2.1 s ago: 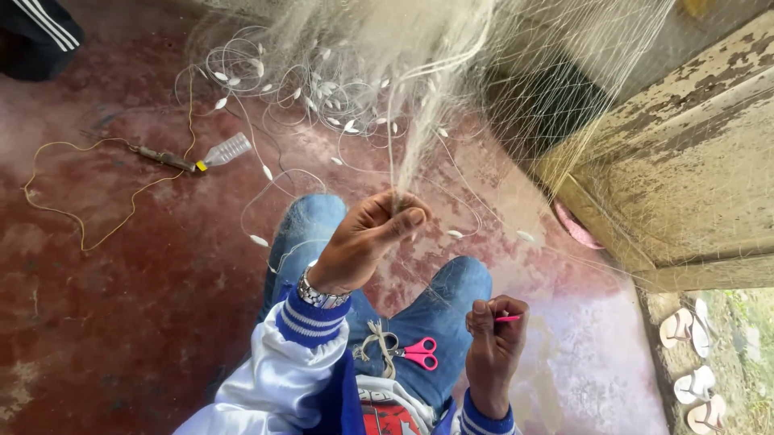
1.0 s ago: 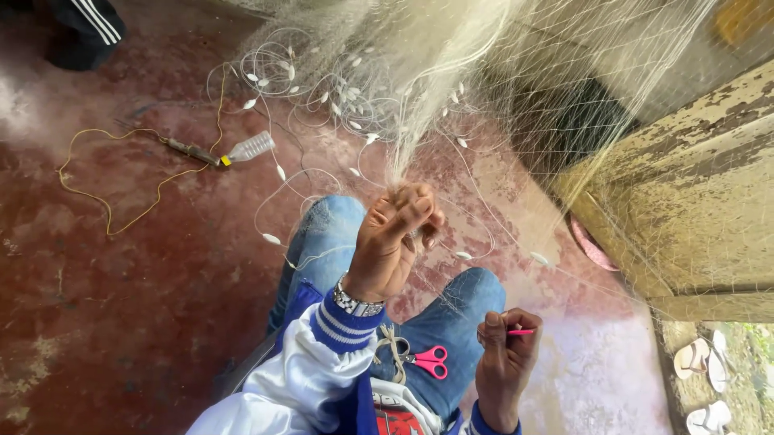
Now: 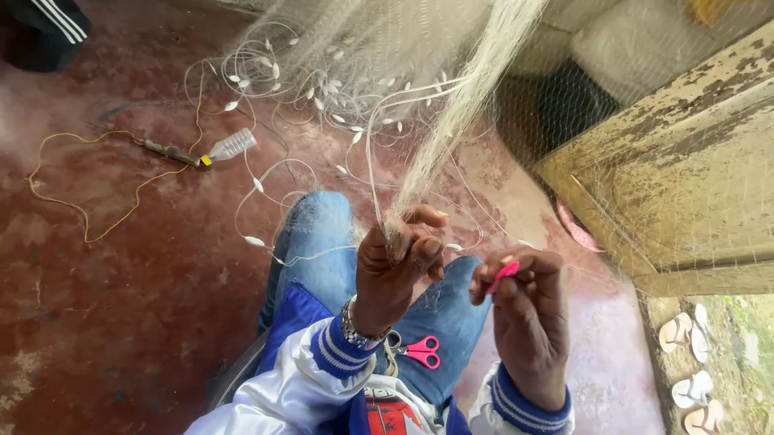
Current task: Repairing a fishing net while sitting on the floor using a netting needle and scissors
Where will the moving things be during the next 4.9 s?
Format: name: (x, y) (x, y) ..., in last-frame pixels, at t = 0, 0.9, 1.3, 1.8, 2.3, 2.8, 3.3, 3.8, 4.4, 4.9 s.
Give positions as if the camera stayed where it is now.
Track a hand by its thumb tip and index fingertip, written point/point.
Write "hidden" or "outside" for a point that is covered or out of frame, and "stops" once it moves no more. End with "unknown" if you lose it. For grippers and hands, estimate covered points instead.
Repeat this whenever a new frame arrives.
white mesh fishing net: (472, 85) (496, 100) (487, 105) (473, 103) (466, 97) (485, 95) (432, 82) (487, 99) (477, 100) (471, 98)
pink netting needle: (504, 274) (568, 267) (644, 294) (609, 301) (508, 283) (505, 224) (569, 276) (561, 287) (530, 304) (520, 273)
left hand: (433, 245)/(425, 249) (469, 270)/(435, 261) (460, 261)/(440, 253) (453, 259)/(429, 255) (449, 267)/(413, 266) (435, 283)/(415, 280) (417, 239)/(396, 240) (456, 269)/(426, 269) (464, 264)/(462, 247) (458, 253)/(458, 245)
right hand: (508, 284)/(511, 273) (573, 279)/(590, 257) (648, 304)/(663, 281) (574, 293)/(554, 308) (479, 261)/(483, 262) (474, 234)/(476, 230) (532, 262)/(534, 257) (525, 266)/(523, 260) (497, 263)/(499, 258) (512, 292)/(527, 260)

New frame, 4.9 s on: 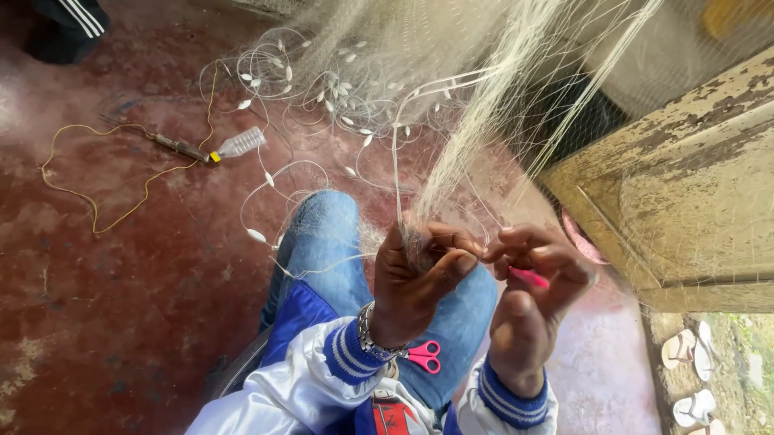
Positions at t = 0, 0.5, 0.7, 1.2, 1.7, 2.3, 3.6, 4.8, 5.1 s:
white mesh fishing net: (486, 103) (491, 97) (496, 99) (478, 100) (485, 103) (485, 103) (510, 104) (520, 94) (527, 96)
pink netting needle: (528, 277) (486, 253) (483, 253) (501, 320) (614, 382) (485, 260) (567, 427) (497, 256) (483, 262)
left hand: (467, 255)/(467, 248) (476, 265)/(461, 242) (475, 261)/(469, 239) (462, 246)/(446, 237) (461, 251)/(424, 257) (460, 250)/(440, 249) (460, 258)/(422, 266) (452, 247)/(445, 266) (471, 252)/(454, 266)
right hand: (520, 294)/(535, 264) (505, 278)/(529, 254) (492, 264)/(475, 237) (525, 322)/(497, 307) outside/(620, 373) (488, 267)/(484, 257) (557, 420)/outside (499, 256)/(500, 242) (502, 288)/(519, 254)

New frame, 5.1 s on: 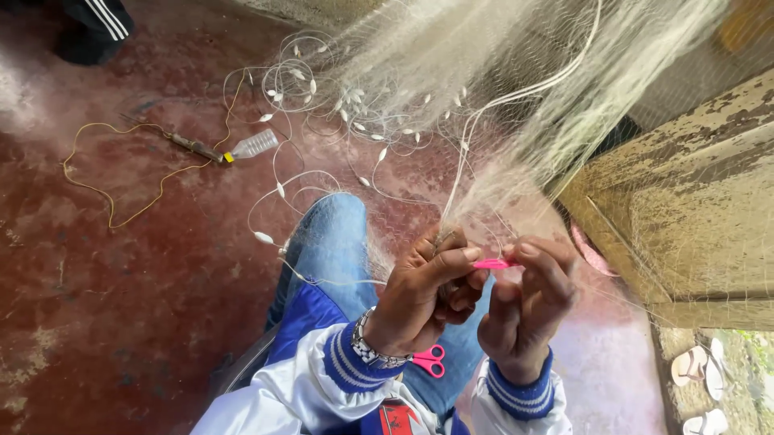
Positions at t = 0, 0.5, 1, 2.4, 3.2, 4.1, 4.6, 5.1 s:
white mesh fishing net: (538, 103) (506, 99) (498, 96) (480, 116) (415, 79) (402, 73) (464, 81) (426, 71)
pink netting needle: (491, 263) (607, 334) (628, 395) (483, 352) (483, 323) (481, 313) (458, 205) (505, 296)
left hand: (480, 253)/(463, 267) (472, 247)/(452, 261) (470, 235)/(459, 229) (456, 231)/(465, 216) (343, 251)/(354, 243) (345, 248)/(348, 251) (400, 287)/(405, 281) (403, 255)/(365, 242)
right hand: (509, 289)/(527, 256) (629, 366)/(632, 345) (621, 401)/(620, 384) (475, 361)/(463, 354) (490, 331)/(479, 317) (498, 316)/(458, 307) (522, 196)/(468, 188) (482, 259)/(504, 266)

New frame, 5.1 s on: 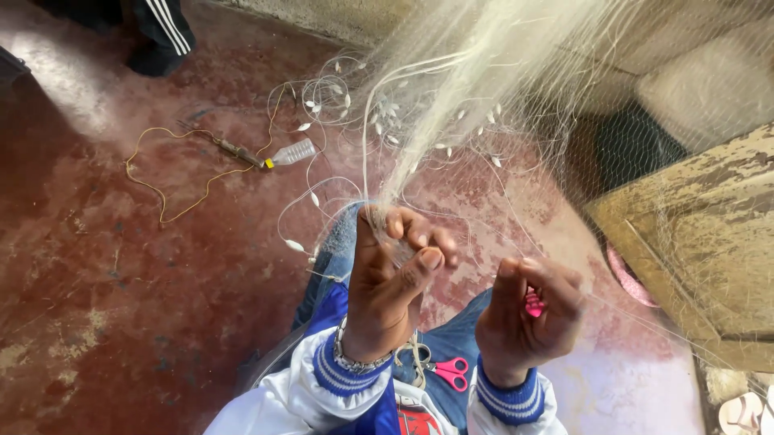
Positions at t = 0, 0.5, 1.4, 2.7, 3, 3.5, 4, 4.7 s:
white mesh fishing net: (466, 85) (472, 87) (493, 97) (481, 93) (484, 98) (496, 99) stops
pink netting needle: (533, 303) (501, 309) (516, 256) (510, 319) (492, 307) (505, 325) outside (508, 368)
left hand: (434, 255)/(399, 240) (432, 246)/(404, 230) (447, 255)/(424, 246) (429, 251)/(420, 245) (430, 251)/(421, 248) (440, 257)/(434, 253) (445, 253)/(435, 251) (441, 245)/(433, 239)
right hand: (511, 266)/(533, 274) (482, 269)/(492, 271) (522, 260)/(518, 251) (517, 331)/(499, 315) (492, 306)/(487, 296) (502, 340)/(526, 309) outside/(565, 427) (478, 357)/(468, 337)

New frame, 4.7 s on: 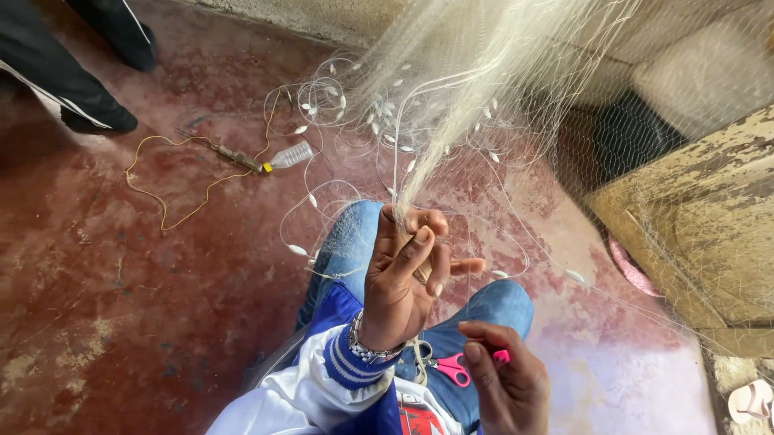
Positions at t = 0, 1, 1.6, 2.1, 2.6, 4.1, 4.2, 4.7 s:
white mesh fishing net: (481, 91) (506, 98) (517, 97) (537, 101) (514, 97) (513, 113) (498, 113) (489, 143)
pink netting needle: (501, 356) (665, 352) (509, 273) (473, 270) (661, 367) hidden hidden hidden
left hand: (428, 237)/(420, 231) (457, 261)/(440, 249) (455, 245)/(450, 242) (474, 255)/(463, 253) (448, 237)/(436, 238) (443, 243)/(435, 243) (439, 237)/(432, 238) (434, 261)/(426, 221)
right hand: (471, 347)/(460, 328) (619, 351)/(604, 344) (517, 284)/(520, 257) (482, 277)/(482, 253) (629, 350)/(653, 316) (580, 395)/(557, 385) (523, 372)/(510, 373) (411, 327)/(423, 286)

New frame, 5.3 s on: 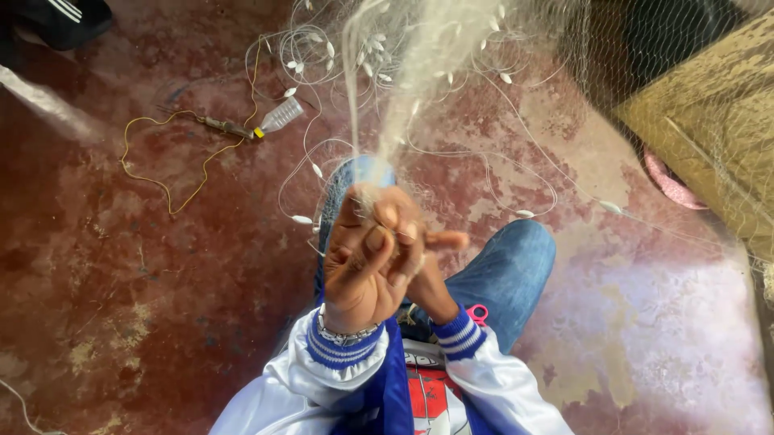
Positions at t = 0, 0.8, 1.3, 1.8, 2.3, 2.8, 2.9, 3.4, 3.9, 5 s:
white mesh fishing net: (429, 66) (472, 27) (437, 19) (442, 29) (463, 42) (488, 42) (486, 41) (476, 39) (461, 41) (476, 41)
pink netting needle: hidden (456, 259) (410, 235) (396, 254) (397, 285) (409, 295) (408, 294) (412, 268) (412, 251) (418, 256)
pink-handled scissors: (476, 315) (476, 315) (476, 315) (471, 330) (525, 265) (512, 255) (511, 255) (491, 236) (505, 259) (487, 253)
left hand: (388, 236)/(389, 217) (443, 255)/(430, 205) (391, 212)/(389, 197) (383, 221)/(366, 196) (382, 247)/(372, 230) (390, 257)/(403, 242) (392, 257)/(399, 238) (390, 237)/(400, 229) (392, 233)/(404, 236) (393, 230)/(408, 242)
right hand: (395, 260)/(400, 267) (455, 265)/(463, 255) (497, 300)/(496, 300) (467, 335)/(470, 330) (539, 288)/(518, 260) (494, 246)/(494, 236) (493, 245)/(491, 236) (496, 249)/(489, 226) (493, 250)/(496, 241) (473, 255)/(476, 228)

